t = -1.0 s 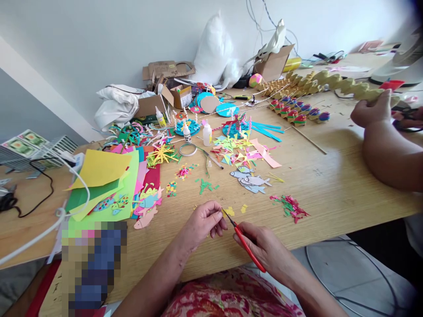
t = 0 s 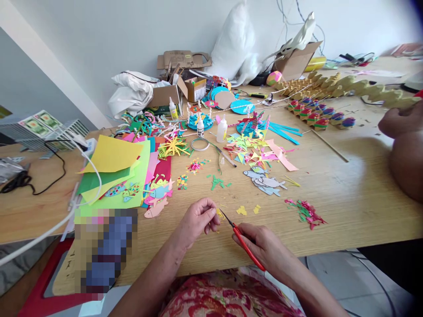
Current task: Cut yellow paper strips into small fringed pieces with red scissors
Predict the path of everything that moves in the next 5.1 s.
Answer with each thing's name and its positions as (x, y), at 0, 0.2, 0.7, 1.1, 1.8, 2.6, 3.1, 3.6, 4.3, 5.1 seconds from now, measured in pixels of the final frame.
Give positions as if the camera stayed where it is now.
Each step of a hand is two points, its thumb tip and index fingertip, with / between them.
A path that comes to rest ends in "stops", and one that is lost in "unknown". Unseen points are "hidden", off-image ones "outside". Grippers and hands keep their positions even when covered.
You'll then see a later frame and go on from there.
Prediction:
red-handled scissors: (243, 240) (242, 238) (226, 208) (230, 203) (244, 214) (246, 209) (243, 226) (242, 231) (245, 232) (244, 233)
small yellow paper piece: (219, 210) (213, 208) (217, 213) (218, 209) (226, 213) (231, 213) (221, 202) (223, 203) (222, 206) (219, 207)
left hand: (218, 210)/(216, 213) (214, 211)/(211, 212) (217, 216)/(219, 218) (220, 210)/(219, 217) (226, 211)/(224, 218) (230, 216)/(233, 222) (222, 202)/(220, 209) (224, 204)/(222, 211) (224, 208)/(222, 213) (218, 209)/(216, 211)
right hand: (234, 232)/(244, 250) (231, 231)/(239, 242) (222, 210)/(223, 211) (222, 208)/(224, 206) (229, 215)/(232, 213) (231, 214)/(235, 210) (232, 219)/(239, 228) (233, 222)/(242, 233) (237, 226)/(247, 240) (237, 228)/(246, 242)

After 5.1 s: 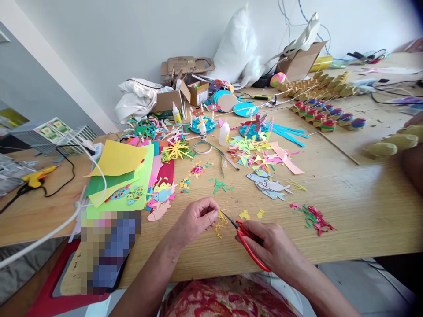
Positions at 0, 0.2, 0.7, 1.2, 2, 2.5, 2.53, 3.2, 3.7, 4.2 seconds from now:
red-handled scissors: (247, 239) (244, 239) (238, 241) (239, 240) (240, 241) (237, 234) (237, 233) (228, 218) (236, 210) (228, 214)
small yellow paper piece: (220, 211) (217, 211) (217, 210) (218, 209) (216, 211) (211, 211) (211, 211) (219, 216) stops
left hand: (219, 213)/(217, 215) (216, 213)/(215, 215) (220, 211)/(217, 215) (220, 211)/(218, 216) (217, 213)/(215, 215) (210, 214)/(211, 215) (210, 214)/(211, 215) (218, 221)/(222, 224) (221, 217)/(219, 218) (216, 219)/(219, 223)
right hand: (239, 233)/(249, 248) (236, 234)/(245, 247) (229, 232)/(239, 244) (230, 230)/(242, 245) (232, 233)/(244, 247) (225, 231)/(235, 238) (224, 232)/(235, 236) (222, 218)/(225, 220) (219, 213)/(226, 212) (221, 215)/(223, 216)

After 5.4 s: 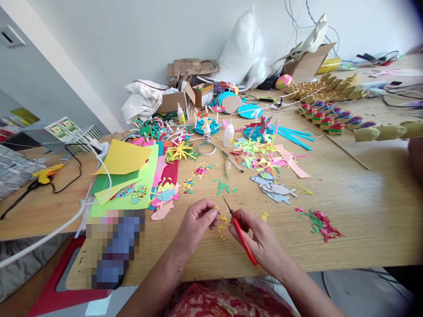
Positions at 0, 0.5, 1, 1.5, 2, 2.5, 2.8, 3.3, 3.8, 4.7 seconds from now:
red-handled scissors: (241, 232) (236, 238) (235, 236) (237, 240) (239, 244) (239, 242) (239, 242) (239, 243) (239, 245) (239, 247)
small yellow paper piece: (217, 210) (219, 207) (219, 208) (218, 211) (216, 217) (216, 214) (218, 212) (219, 215) (219, 217) (216, 219)
left hand: (219, 210)/(218, 216) (219, 209)/(219, 216) (220, 210)/(220, 217) (219, 213)/(218, 220) (215, 222)/(212, 227) (216, 219)/(216, 220) (220, 214)/(220, 219) (221, 217)/(219, 223) (221, 222)/(220, 228) (216, 221)/(214, 225)
right hand: (229, 223)/(237, 233) (227, 228)/(235, 240) (228, 229)/(235, 239) (229, 232)/(237, 244) (230, 238)/(239, 252) (231, 238)/(241, 251) (231, 234)/(241, 248) (231, 236)/(239, 247) (232, 238)/(242, 250) (232, 240)/(243, 253)

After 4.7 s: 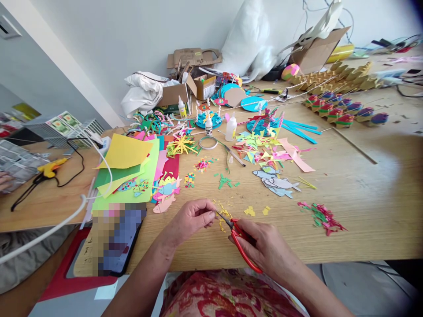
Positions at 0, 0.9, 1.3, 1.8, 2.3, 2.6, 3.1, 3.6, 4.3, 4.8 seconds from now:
red-handled scissors: (240, 240) (241, 238) (245, 246) (249, 250) (249, 248) (250, 248) (263, 240) (258, 217) (248, 215) (245, 233)
small yellow paper piece: hidden hidden hidden hidden hidden (254, 208) (231, 199) (231, 215) (232, 214) (224, 201)
left hand: (217, 214)/(215, 218) (186, 178)/(187, 184) (205, 189)/(208, 192) (250, 208)/(255, 208) (249, 211)/(254, 212) (251, 211)/(253, 214) (230, 201)/(232, 202) (234, 215)/(228, 215) (232, 217)/(233, 220) (224, 202)/(224, 209)
right hand: (233, 233)/(244, 245) (238, 231)/(243, 241) (242, 240)/(249, 248) (248, 244)/(254, 253) (248, 243)/(253, 250) (248, 243)/(253, 251) (251, 237)/(259, 245) (240, 215)/(240, 212) (235, 214)/(238, 214) (237, 223)/(243, 233)

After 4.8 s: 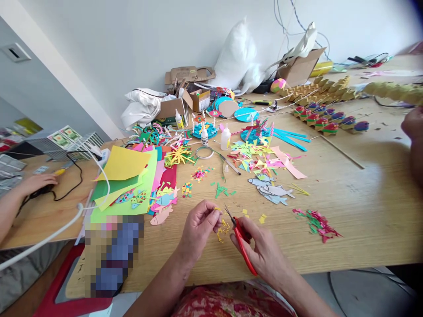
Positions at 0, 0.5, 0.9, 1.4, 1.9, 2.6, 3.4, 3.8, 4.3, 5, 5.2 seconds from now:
red-handled scissors: (241, 242) (238, 240) (238, 240) (239, 244) (241, 248) (243, 252) (244, 251) (245, 250) (245, 250) (242, 253) (242, 254)
small yellow paper piece: (219, 210) (221, 210) (221, 211) (220, 214) (219, 218) (219, 225) (223, 218) (223, 217) (222, 218) (217, 221) (217, 223)
left hand: (219, 211)/(219, 219) (223, 213)/(224, 220) (224, 214)/(225, 222) (222, 217)/(223, 226) (220, 221)/(220, 230) (217, 228)/(214, 233) (223, 220)/(221, 226) (224, 223)/(223, 230) (221, 222)/(220, 228) (218, 223)/(215, 227) (217, 225)/(216, 228)
right hand: (233, 232)/(239, 242) (231, 231)/(237, 241) (231, 232)/(236, 241) (232, 237)/(238, 247) (233, 242)/(242, 254) (235, 245)/(245, 256) (234, 242)/(246, 256) (235, 241)/(247, 255) (234, 242)/(247, 258) (231, 247)/(242, 258) (230, 248)/(244, 262)

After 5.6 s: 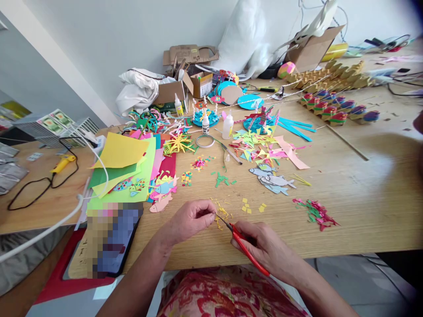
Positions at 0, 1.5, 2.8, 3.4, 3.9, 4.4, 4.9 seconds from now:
red-handled scissors: (243, 242) (241, 239) (239, 240) (240, 225) (231, 215) (236, 207) (237, 205)
left hand: (215, 217)/(214, 223) (221, 213)/(220, 218) (215, 215)/(213, 220) (217, 219)/(215, 226) (216, 223)/(219, 230) (220, 213)/(221, 220) (223, 213)/(224, 220)
right hand: (230, 237)/(244, 251) (230, 232)/(243, 244) (229, 234)/(240, 246) (229, 230)/(233, 228) (224, 220)/(226, 220) (223, 211)/(227, 208) (225, 209)/(228, 207)

